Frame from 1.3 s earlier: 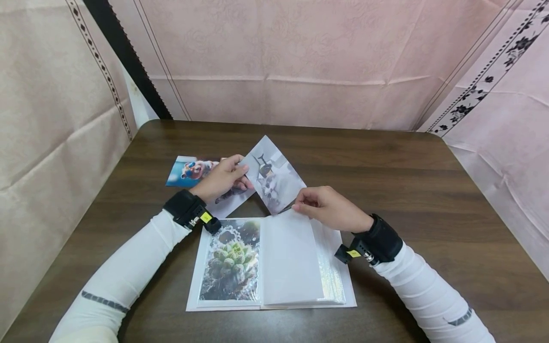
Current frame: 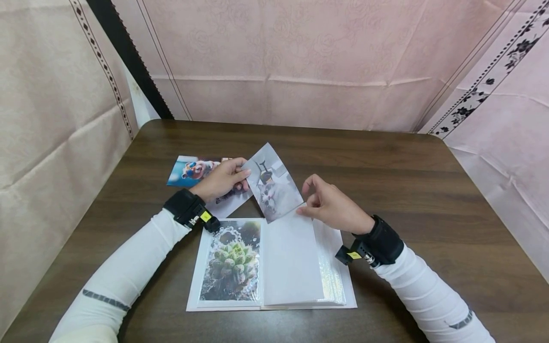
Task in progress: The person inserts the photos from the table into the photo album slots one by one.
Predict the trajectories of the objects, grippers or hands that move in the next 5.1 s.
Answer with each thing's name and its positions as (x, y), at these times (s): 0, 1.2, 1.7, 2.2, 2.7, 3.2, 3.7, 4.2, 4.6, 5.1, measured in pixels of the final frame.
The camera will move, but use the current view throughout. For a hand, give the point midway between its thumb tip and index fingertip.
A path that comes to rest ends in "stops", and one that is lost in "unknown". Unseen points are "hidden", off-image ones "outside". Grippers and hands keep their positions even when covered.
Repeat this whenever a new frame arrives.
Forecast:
pale gray figure photo: (273, 183) (273, 184) (273, 185) (275, 185) (276, 188) (276, 189) (277, 191) (278, 189) (278, 193) (279, 197)
left hand: (249, 171) (250, 171) (251, 172) (254, 163) (255, 164) (255, 165) (255, 167) (258, 166) (259, 167) (262, 171)

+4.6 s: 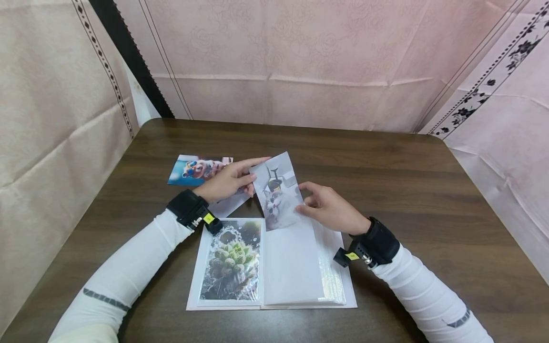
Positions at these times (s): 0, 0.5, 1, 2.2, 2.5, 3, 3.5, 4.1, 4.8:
pale gray figure photo: (279, 192) (280, 197) (281, 200) (282, 204) (282, 206) (282, 208) stops
left hand: (260, 167) (262, 171) (262, 173) (263, 178) (264, 179) (265, 181) (265, 182) stops

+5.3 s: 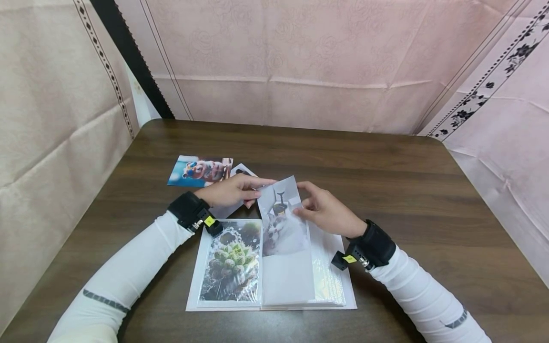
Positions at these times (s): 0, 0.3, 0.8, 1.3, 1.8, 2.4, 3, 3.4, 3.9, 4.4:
pale gray figure photo: (283, 216) (284, 218) (284, 221) (284, 222) (284, 223) (285, 225) (285, 226) (285, 227) (285, 229) (286, 231)
left hand: (267, 188) (268, 190) (268, 192) (268, 192) (268, 194) (269, 195) (269, 196) (269, 197) (271, 200) (272, 201)

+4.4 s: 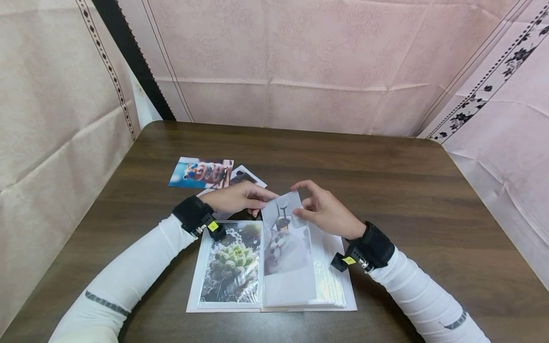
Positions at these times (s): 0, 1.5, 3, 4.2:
pale gray figure photo: (287, 232) (288, 239) (288, 244) (290, 253)

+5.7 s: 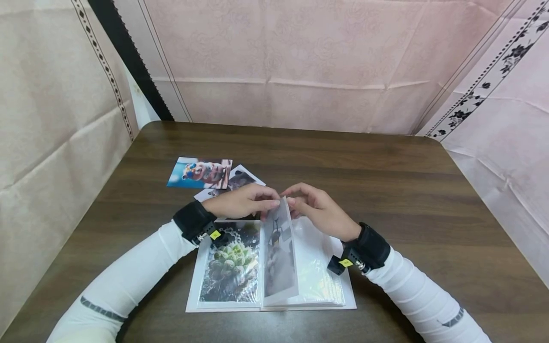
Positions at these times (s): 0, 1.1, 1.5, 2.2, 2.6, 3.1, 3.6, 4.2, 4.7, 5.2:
left hand: (277, 206) (254, 197) (250, 204) (245, 210) (218, 178) (193, 161) (187, 165) (183, 169) (182, 164) (187, 151)
right hand: (284, 200) (282, 211) (283, 212) (283, 215) stops

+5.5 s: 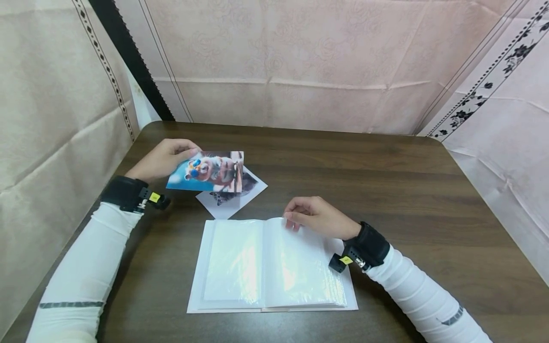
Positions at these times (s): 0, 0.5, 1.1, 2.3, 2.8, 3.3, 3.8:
colorful hamster photo: (209, 171) (220, 188) (236, 207) (245, 224) (252, 193) (250, 182) (249, 187)
left hand: (198, 153) (215, 161) (233, 176) (248, 189) (241, 171) (237, 159) (236, 161)
right hand: (283, 219) (281, 210) (270, 199) (253, 205) (263, 181) (267, 173) (264, 170)

